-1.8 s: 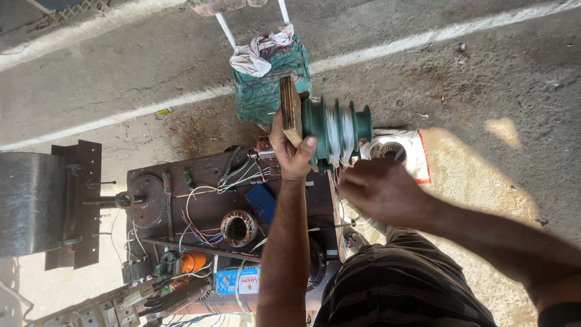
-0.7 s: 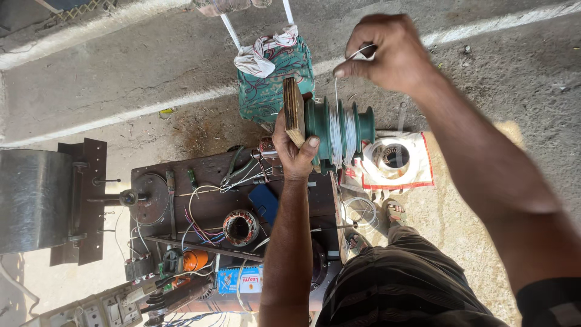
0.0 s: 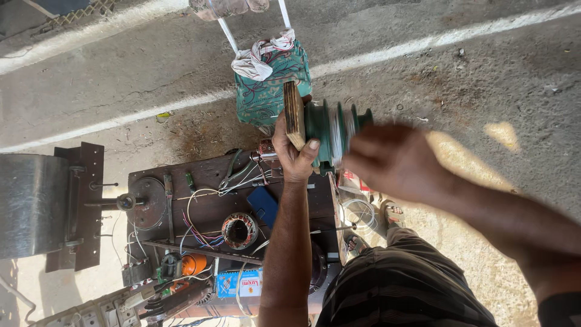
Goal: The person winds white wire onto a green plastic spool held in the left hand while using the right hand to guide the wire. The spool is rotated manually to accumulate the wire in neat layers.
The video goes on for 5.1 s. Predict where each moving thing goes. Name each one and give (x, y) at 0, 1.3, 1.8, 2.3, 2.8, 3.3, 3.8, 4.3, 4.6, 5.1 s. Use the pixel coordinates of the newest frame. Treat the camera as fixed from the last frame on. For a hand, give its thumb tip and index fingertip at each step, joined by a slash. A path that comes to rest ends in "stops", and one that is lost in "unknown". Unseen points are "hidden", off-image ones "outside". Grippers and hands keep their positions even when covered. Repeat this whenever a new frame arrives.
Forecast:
right hand: (349, 161)/(359, 158) (347, 97)/(352, 98) (344, 206)/(353, 204) (350, 109)/(345, 113) (347, 205)/(350, 201) (338, 102)/(340, 102) (342, 202)/(351, 203) (339, 91)/(353, 93) (347, 183)/(351, 183) (340, 93)/(358, 88)

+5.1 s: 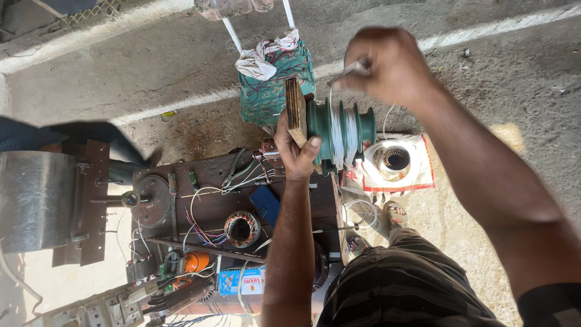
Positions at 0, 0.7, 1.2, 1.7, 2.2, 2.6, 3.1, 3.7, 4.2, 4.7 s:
white wire: (337, 133) (336, 137) (338, 136) (338, 131) (339, 138) (339, 136) (342, 138) (339, 140) (345, 135) (341, 143)
left hand: (318, 139)/(297, 98) (316, 136)/(296, 97) (316, 137)/(296, 97) (320, 136)/(298, 97) (319, 137)/(298, 97) (320, 137)/(299, 98) (319, 141)/(300, 103) (320, 139)/(303, 100) (322, 136)/(300, 98) (317, 119)/(304, 90)
right hand: (339, 90)/(357, 85) (346, 189)/(351, 186) (355, 135)/(351, 142) (345, 146)/(359, 135) (352, 163)/(351, 166) (349, 162)/(356, 159) (351, 144)/(346, 142) (346, 122)/(358, 118) (351, 169)/(353, 167) (345, 135)/(360, 130)

